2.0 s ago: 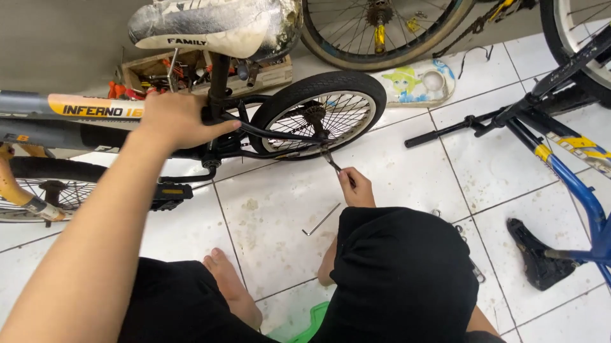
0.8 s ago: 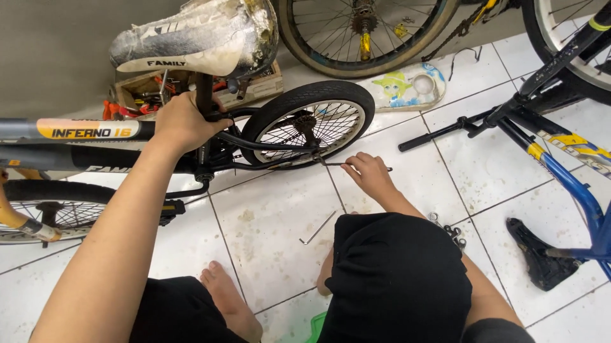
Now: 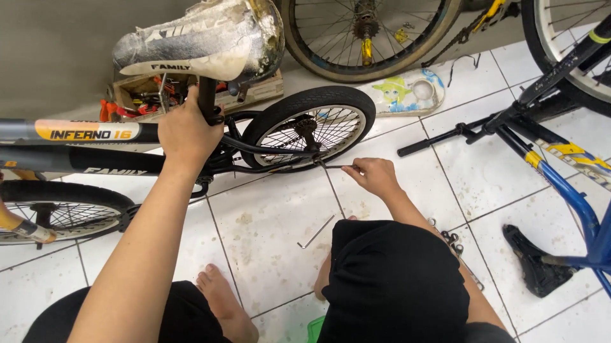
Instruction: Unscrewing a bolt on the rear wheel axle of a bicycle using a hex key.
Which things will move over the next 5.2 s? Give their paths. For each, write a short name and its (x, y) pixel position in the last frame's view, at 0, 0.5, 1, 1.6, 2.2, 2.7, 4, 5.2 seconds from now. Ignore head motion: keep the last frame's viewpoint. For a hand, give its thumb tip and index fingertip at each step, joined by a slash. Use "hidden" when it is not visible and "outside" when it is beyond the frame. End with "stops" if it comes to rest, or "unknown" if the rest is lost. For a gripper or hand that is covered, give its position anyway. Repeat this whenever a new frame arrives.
left hand: (216, 107)/(200, 103) (215, 106)/(198, 100) (209, 113)/(198, 100) (241, 118)/(202, 101) (229, 111)/(200, 99) (214, 119)/(199, 94) (214, 123)/(200, 97) (218, 123)/(202, 95)
right hand: (344, 169)/(358, 175) (340, 168)/(361, 172) (334, 168)/(355, 174) (336, 166)/(360, 180) (339, 166)/(363, 181) (341, 166)/(369, 166) (340, 177)/(356, 188) (348, 166)/(372, 169)

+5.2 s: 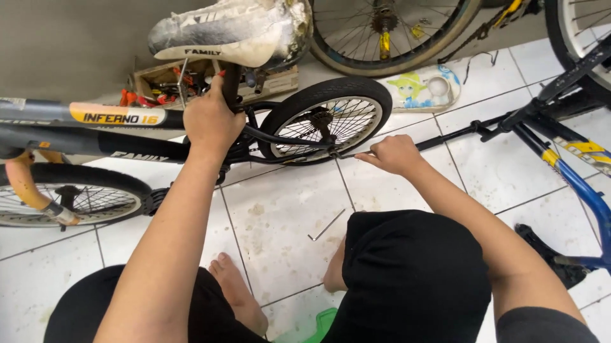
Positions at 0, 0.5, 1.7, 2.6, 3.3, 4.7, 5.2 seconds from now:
dark offset ring wrench: (368, 152) (376, 151) (370, 155) (367, 168) (350, 173) (358, 175) (360, 169)
left hand: (234, 110)/(219, 82) (237, 97)/(218, 86) (233, 102)/(222, 98) (232, 103)/(222, 95) (228, 106)/(219, 94) (230, 108)/(217, 87) (228, 109)/(217, 89)
right hand: (359, 157)/(383, 161) (364, 155)/(394, 160) (355, 158)/(381, 167) (357, 168)/(380, 182) (345, 169)/(352, 188) (350, 171)/(367, 193) (352, 167)/(369, 186)

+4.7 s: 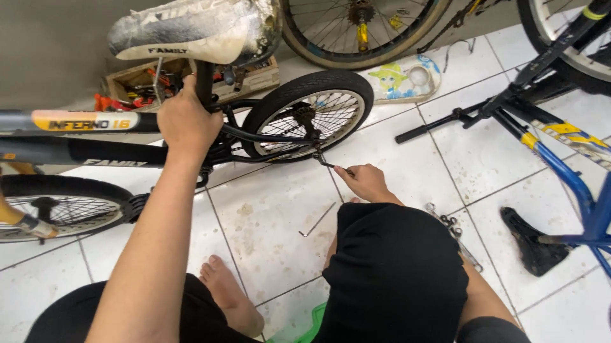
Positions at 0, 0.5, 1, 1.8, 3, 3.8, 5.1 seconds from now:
dark offset ring wrench: (345, 171) (346, 164) (351, 156) (352, 144) (354, 137) (353, 135) (342, 173)
right hand: (336, 168)/(354, 188) (338, 163)/(356, 181) (339, 159)/(363, 166) (340, 150)/(366, 152) (337, 148)/(363, 140) (333, 144)/(354, 135) (338, 174)/(349, 184)

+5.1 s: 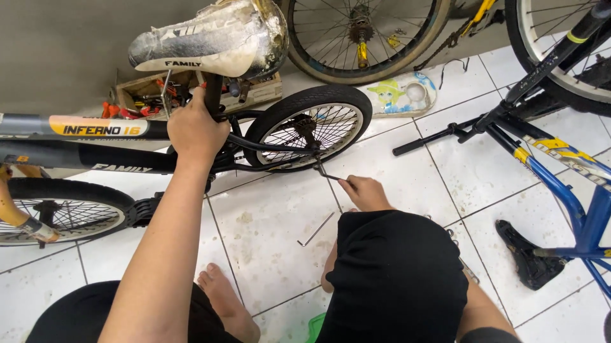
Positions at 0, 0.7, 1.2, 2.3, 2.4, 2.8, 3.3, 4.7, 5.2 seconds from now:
dark offset ring wrench: (343, 180) (346, 168) (350, 159) (345, 177) (343, 178) (343, 181) (351, 165) (355, 150) (351, 141)
right hand: (339, 181)/(349, 191) (342, 168)/(352, 175) (345, 160)/(359, 163) (341, 176)/(350, 190) (339, 176)/(348, 193) (341, 180)/(351, 196) (345, 165)/(356, 170) (345, 156)/(365, 157) (338, 153)/(353, 144)

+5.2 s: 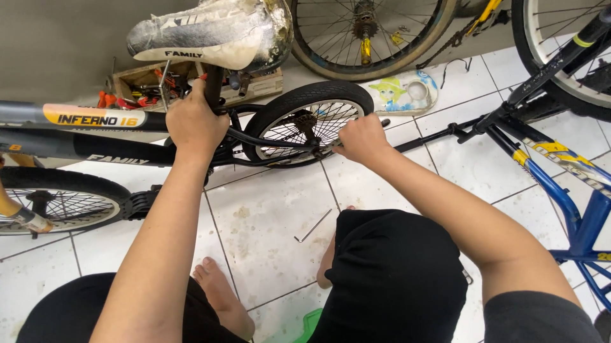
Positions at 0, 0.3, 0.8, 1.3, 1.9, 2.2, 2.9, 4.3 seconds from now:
dark offset ring wrench: (351, 139) (350, 140) (354, 158) (350, 166) (356, 145) (350, 139) (349, 171) (352, 150)
right hand: (338, 151)/(353, 142) (338, 153)/(355, 141) (345, 160)/(363, 165) (342, 166)/(356, 174) (343, 154)/(362, 149) (337, 153)/(350, 141) (346, 173)/(350, 178) (346, 156)/(362, 145)

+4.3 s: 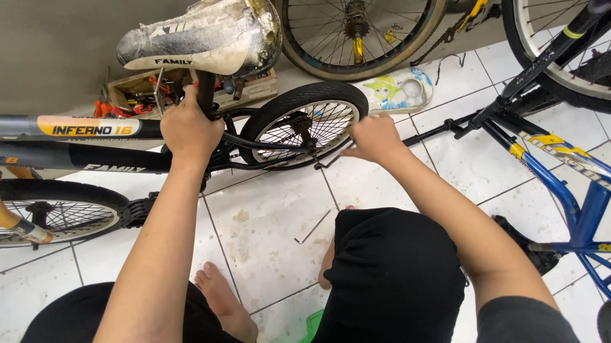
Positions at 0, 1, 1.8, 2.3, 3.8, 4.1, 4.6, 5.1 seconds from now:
dark offset ring wrench: (348, 148) (346, 169) (355, 137) (348, 136) (317, 188) (306, 188) stops
right hand: (342, 154)/(359, 143) (343, 170)/(350, 174) (350, 143)/(364, 137) (340, 146)/(354, 135) (321, 169)/(311, 174) (317, 168)/(313, 170) (317, 163)/(311, 164) (315, 161)/(310, 162)

